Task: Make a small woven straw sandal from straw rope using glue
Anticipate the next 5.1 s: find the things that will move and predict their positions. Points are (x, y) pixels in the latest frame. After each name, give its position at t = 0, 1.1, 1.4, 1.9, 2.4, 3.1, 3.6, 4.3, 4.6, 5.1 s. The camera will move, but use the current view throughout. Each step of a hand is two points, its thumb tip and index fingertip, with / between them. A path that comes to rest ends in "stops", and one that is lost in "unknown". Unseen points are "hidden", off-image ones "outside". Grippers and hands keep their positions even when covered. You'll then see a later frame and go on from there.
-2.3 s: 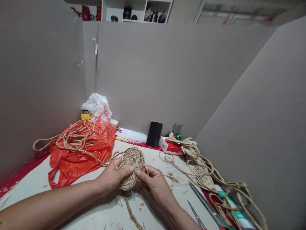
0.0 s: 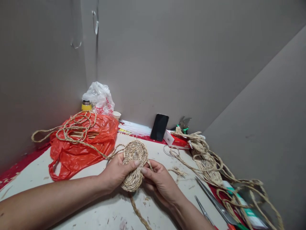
woven straw sandal sole: (134, 165) (136, 160) (136, 160) (129, 166) (129, 185) (129, 201) (127, 218) (128, 221) (128, 211) (126, 179)
long braided straw rope: (98, 151) (98, 151) (98, 151) (98, 151) (127, 134) (122, 151) (122, 151) (122, 152) (122, 167) (118, 165)
left hand: (142, 161)/(142, 160) (131, 146)/(143, 152) (131, 148)/(143, 157) (135, 156)/(142, 159) (139, 165)/(145, 176) (146, 187)/(144, 190) (145, 217)/(146, 212) (151, 203)/(131, 202) (149, 188)/(143, 198) (135, 158)/(133, 166)
right hand: (141, 168)/(144, 172) (147, 163)/(148, 167) (147, 163)/(147, 165) (143, 169)/(142, 174) (167, 153)/(160, 149) (150, 171)/(148, 174) (141, 180)/(143, 189) (140, 183)/(140, 183) (151, 176)/(147, 181) (142, 177)/(145, 170)

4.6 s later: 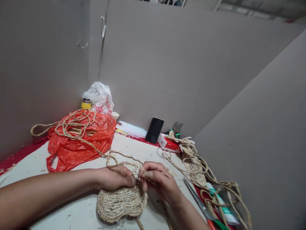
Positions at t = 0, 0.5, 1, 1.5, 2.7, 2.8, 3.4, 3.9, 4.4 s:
woven straw sandal sole: (121, 202) (121, 175) (122, 172) (122, 172) (124, 172) (124, 173) (125, 175) (125, 180) (126, 182)
long braided straw rope: (117, 164) (112, 163) (111, 163) (112, 163) (111, 163) (111, 163) (112, 163) (112, 167) (108, 168)
left hand: (142, 183)/(135, 192) (131, 156)/(128, 163) (130, 152)/(129, 160) (130, 153)/(129, 162) (131, 152)/(132, 156) (131, 152)/(132, 156) (132, 154)/(135, 158) (134, 157)/(138, 163) (133, 157)/(137, 163)
right hand: (145, 172)/(141, 177) (136, 173)/(140, 167) (136, 168)/(139, 165) (134, 168)/(134, 180) (138, 163)/(141, 170) (138, 162)/(140, 168) (141, 163)/(141, 168) (144, 167)/(142, 173) (143, 169)/(142, 172)

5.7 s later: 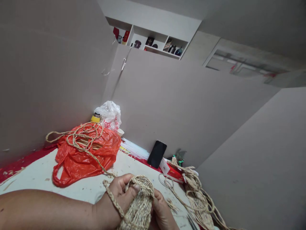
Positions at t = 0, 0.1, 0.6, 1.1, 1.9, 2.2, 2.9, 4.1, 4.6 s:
woven straw sandal sole: (138, 206) (138, 206) (136, 204) (135, 204) (130, 202) (129, 199) (128, 195) stops
long braided straw rope: (111, 197) (111, 197) (110, 196) (112, 195) (113, 188) (110, 191) stops
left hand: (143, 186)/(142, 190) (142, 185)/(142, 191) (141, 182)/(142, 189) (141, 182)/(141, 186) (138, 178)/(138, 181) (137, 177)/(135, 179) (137, 177)/(134, 176) stops

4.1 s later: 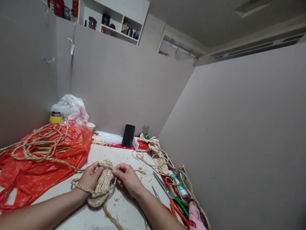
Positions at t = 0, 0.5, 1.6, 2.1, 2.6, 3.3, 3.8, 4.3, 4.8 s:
long braided straw rope: (83, 188) (84, 188) (82, 187) (74, 191) stops
small woven straw sandal: (151, 141) (151, 141) (151, 141) (146, 141) (148, 135) (124, 172) (123, 174) (126, 167) (128, 168)
right hand: (112, 170)/(115, 173) (112, 170)/(115, 173) (117, 162)/(118, 170) (143, 139)/(144, 136) (151, 137)/(151, 136) (130, 159)/(128, 159) (126, 167)/(124, 160) (131, 161)/(132, 155) (133, 162)/(136, 160)

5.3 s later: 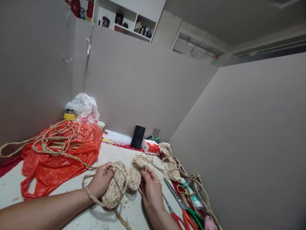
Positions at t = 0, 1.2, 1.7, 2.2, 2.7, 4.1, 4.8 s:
small woven straw sandal: (136, 172) (139, 172) (140, 173) (139, 172) (139, 170) (141, 166) (143, 166)

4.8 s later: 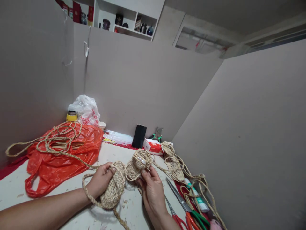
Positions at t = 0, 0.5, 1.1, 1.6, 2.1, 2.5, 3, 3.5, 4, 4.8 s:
small woven straw sandal: (139, 165) (139, 166) (141, 166) (146, 163) (145, 165) (145, 165) hidden hidden hidden hidden
larger straw sandal with straps: (169, 152) (169, 152) (169, 152) (169, 152) (168, 151) (172, 146) (138, 174) (142, 173) (152, 168) (159, 163)
right hand: (142, 169)/(144, 164) (142, 168)/(144, 163) (143, 168)/(146, 165) (152, 160)/(152, 158) (170, 145)/(172, 143) (172, 144)/(174, 142) (152, 176)/(147, 173) (154, 183)/(146, 179) (164, 177)/(156, 172) (174, 175)/(165, 167)

